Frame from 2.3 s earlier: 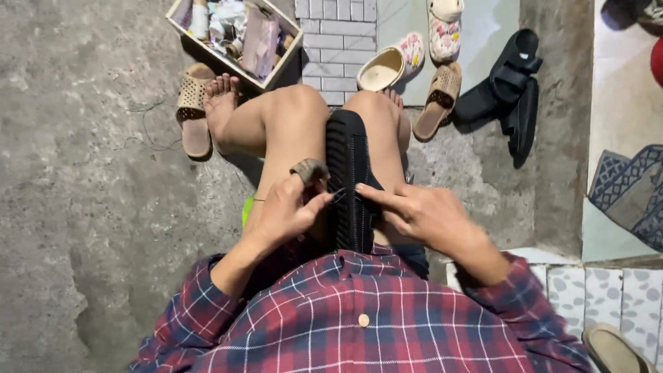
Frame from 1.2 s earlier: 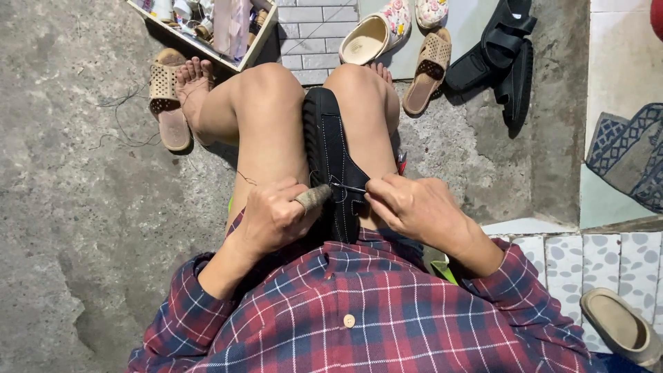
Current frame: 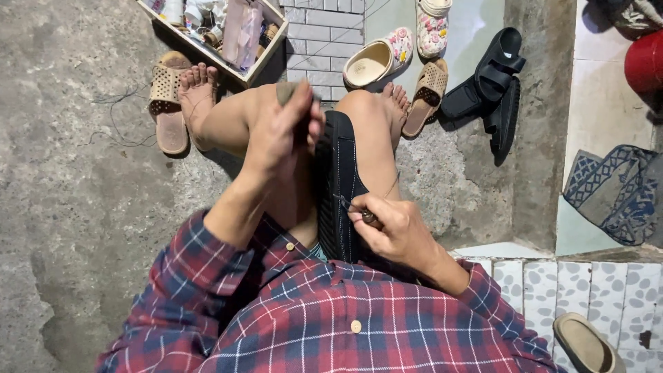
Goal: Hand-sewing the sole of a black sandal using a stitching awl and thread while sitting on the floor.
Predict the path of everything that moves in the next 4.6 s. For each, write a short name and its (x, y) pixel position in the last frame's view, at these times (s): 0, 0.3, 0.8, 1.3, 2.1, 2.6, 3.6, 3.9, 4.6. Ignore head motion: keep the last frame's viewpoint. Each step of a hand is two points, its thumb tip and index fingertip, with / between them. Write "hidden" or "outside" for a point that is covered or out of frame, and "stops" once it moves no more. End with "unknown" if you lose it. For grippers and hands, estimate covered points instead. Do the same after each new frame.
wooden-handled stitching awl: (368, 217) (369, 206) (406, 176) (503, 168) (372, 179) (394, 177) (359, 179) (355, 179) (345, 179)
dark sewing thread: (342, 202) (347, 202) (293, 173) (300, 172) (332, 188) (288, 188) (314, 174) stops
black sandal with white stitching: (338, 186) (343, 187) (337, 189) (337, 189) (337, 189) (337, 189) (330, 166) (327, 166) (324, 172)
left hand: (303, 88)/(313, 110) (336, 23)/(333, 56) (206, 120)/(196, 123) (265, 169)/(233, 176) (302, 213)/(301, 200) (222, 184)/(214, 155) (323, 202)/(315, 116) (324, 203)/(317, 116) (323, 206)/(316, 122)
right hand: (359, 220)/(356, 213) (356, 209)/(353, 205) (392, 181)/(390, 159) (491, 175)/(496, 137) (365, 195)/(352, 161) (380, 184)/(373, 147) (369, 191)/(339, 164) (367, 192)/(335, 168) (356, 192)/(332, 176)

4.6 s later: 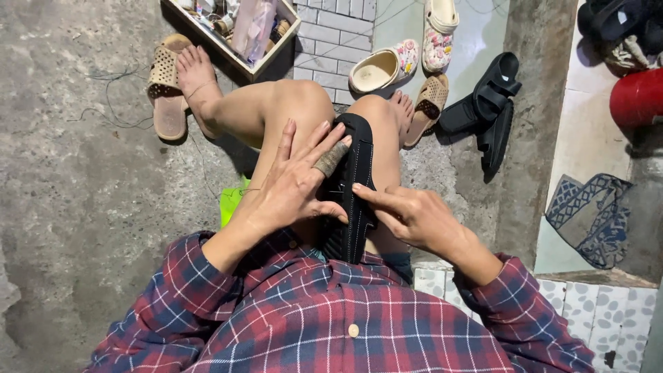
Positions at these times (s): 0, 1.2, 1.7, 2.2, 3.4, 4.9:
wooden-handled stitching awl: (369, 198) (375, 198) (371, 199) (410, 193) (396, 202) (390, 195)
dark sewing thread: (334, 192) (340, 186) (357, 186) (373, 186) (370, 185) (368, 190)
black sandal with white stitching: (348, 189) (352, 193) (351, 192) (360, 178) (360, 178) (358, 183)
left hand: (345, 222)/(346, 141) (317, 230)/(324, 220) (333, 196)/(319, 189) (340, 189)/(318, 187) (326, 179)/(287, 191) (383, 44)/(378, 74)
right hand: (379, 211)/(356, 194) (378, 205)/(359, 186) (377, 208)/(353, 189) (424, 210)/(394, 188) (397, 208)/(397, 208) (371, 199)/(371, 198)

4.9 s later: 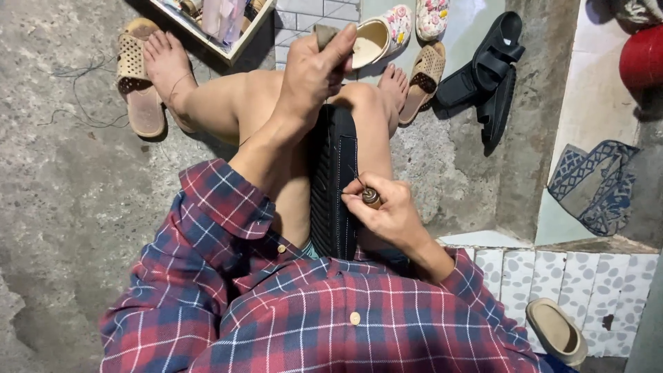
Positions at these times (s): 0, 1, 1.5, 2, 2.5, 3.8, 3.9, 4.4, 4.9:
wooden-handled stitching awl: (369, 194) (359, 193) (356, 197) (356, 191) (360, 194) (375, 202) (368, 198) (364, 199) (454, 189)
dark sewing thread: (343, 193) (238, 147) (275, 171) (311, 193) (317, 176) (354, 192) (343, 188) (343, 182) (354, 176)
left hand: (348, 32)/(346, 65) (321, 216)/(302, 162) (327, 219)/(321, 129) (285, 224)/(269, 223) (304, 196)/(300, 187) (330, 193)/(312, 209) (325, 197)/(306, 211) (328, 203)/(315, 205) (292, 203)/(280, 209)
right hand: (349, 199)/(349, 198) (369, 209)/(342, 181) (358, 207)/(334, 183) (354, 197)/(333, 182) (359, 200)/(335, 185) (378, 207)/(379, 205) (371, 207)/(376, 204) (368, 207)/(366, 207) (425, 192)/(432, 160)

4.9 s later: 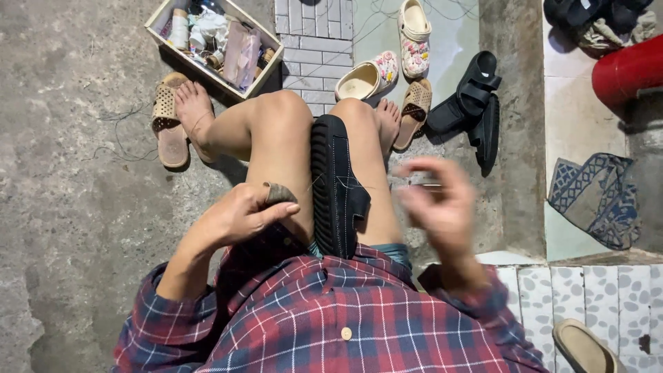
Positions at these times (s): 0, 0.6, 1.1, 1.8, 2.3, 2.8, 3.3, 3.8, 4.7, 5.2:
wooden-handled stitching awl: (435, 190) (377, 197) (379, 187) (359, 195) (357, 201) (358, 197) (355, 200) (356, 197) (377, 217) (382, 199)
dark sewing thread: (347, 183) (342, 192) (348, 191) (252, 145) (252, 145) (252, 145) (252, 145) (236, 204) (344, 193) (366, 193)
black sandal with white stitching: (337, 186) (337, 186) (337, 186) (331, 193) (328, 198) (331, 201) (327, 202) (328, 199) (333, 195) (339, 193)
left hand: (293, 211)/(281, 218) (297, 83)/(311, 105) (275, 36)/(278, 60) (324, 214)/(319, 145) (329, 217)/(315, 162) (327, 218)/(323, 141) (330, 214)/(313, 165) (308, 225)/(303, 225) (300, 173)/(278, 180) (348, 193)/(331, 201)
right hand: (410, 195)/(414, 165) (357, 211)/(355, 206) (365, 192)/(362, 180) (369, 208)/(342, 183) (359, 210)/(337, 188) (361, 207)/(338, 190) (350, 207)/(330, 193) (352, 200)/(332, 188) (396, 227)/(368, 209) (385, 209)/(377, 203)

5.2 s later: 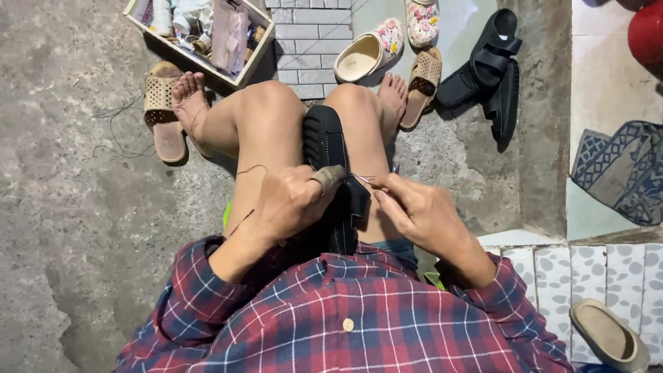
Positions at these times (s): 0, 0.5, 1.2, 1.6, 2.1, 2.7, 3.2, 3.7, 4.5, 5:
wooden-handled stitching awl: (377, 184) (358, 190) (492, 191) (365, 192) (362, 185) (360, 184) (356, 185) (348, 183) (354, 185) (374, 209)
dark sewing thread: (359, 179) (334, 176) (335, 178) (337, 183) (335, 183) (338, 181) (338, 181) (338, 181) (312, 176) (337, 183)
black sandal with white stitching: (333, 180) (329, 179) (326, 181) (326, 181) (326, 185) (327, 187) (322, 189) (317, 191) (322, 192) (330, 191)
left hand: (339, 181)/(322, 190) (320, 198)/(301, 208) (287, 201)/(275, 209) (290, 135)/(308, 150) (296, 3)/(300, 41) (311, 182)/(304, 112) (321, 205)/(308, 135) (320, 203)/(308, 123) (311, 188)/(308, 173) (296, 159)/(269, 174)
right hand: (380, 195)/(372, 188) (362, 199)/(367, 193) (497, 194)/(498, 152) (352, 194)/(351, 188) (343, 187)/(342, 188) (372, 196)/(342, 170) (369, 197)/(336, 167) (347, 193)/(325, 172) (352, 188)/(324, 177) (396, 217)/(364, 195)

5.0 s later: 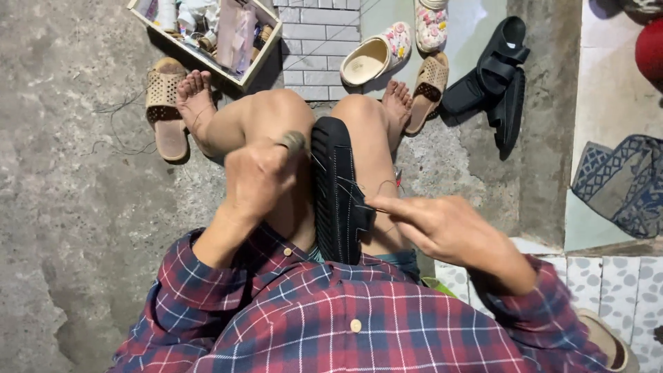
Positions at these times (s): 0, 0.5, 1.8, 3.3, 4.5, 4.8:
wooden-handled stitching awl: (381, 209) (387, 187) (369, 193) (360, 194) stops
dark sewing thread: (345, 183) (367, 189) (332, 189) (237, 171) (309, 174) (327, 185)
black sandal with white stitching: (339, 191) (340, 188) (323, 194) (324, 203) stops
left hand: (305, 158)/(278, 171) (346, 187)/(324, 194) (270, 127)/(285, 144) (326, 218)/(318, 135) (301, 190)/(290, 187) (309, 188)/(290, 188)
right hand: (403, 219)/(372, 196) (397, 195)/(383, 184) (351, 198)/(350, 189) (368, 209)/(338, 182) (349, 195)/(324, 181) (382, 201)/(348, 180)

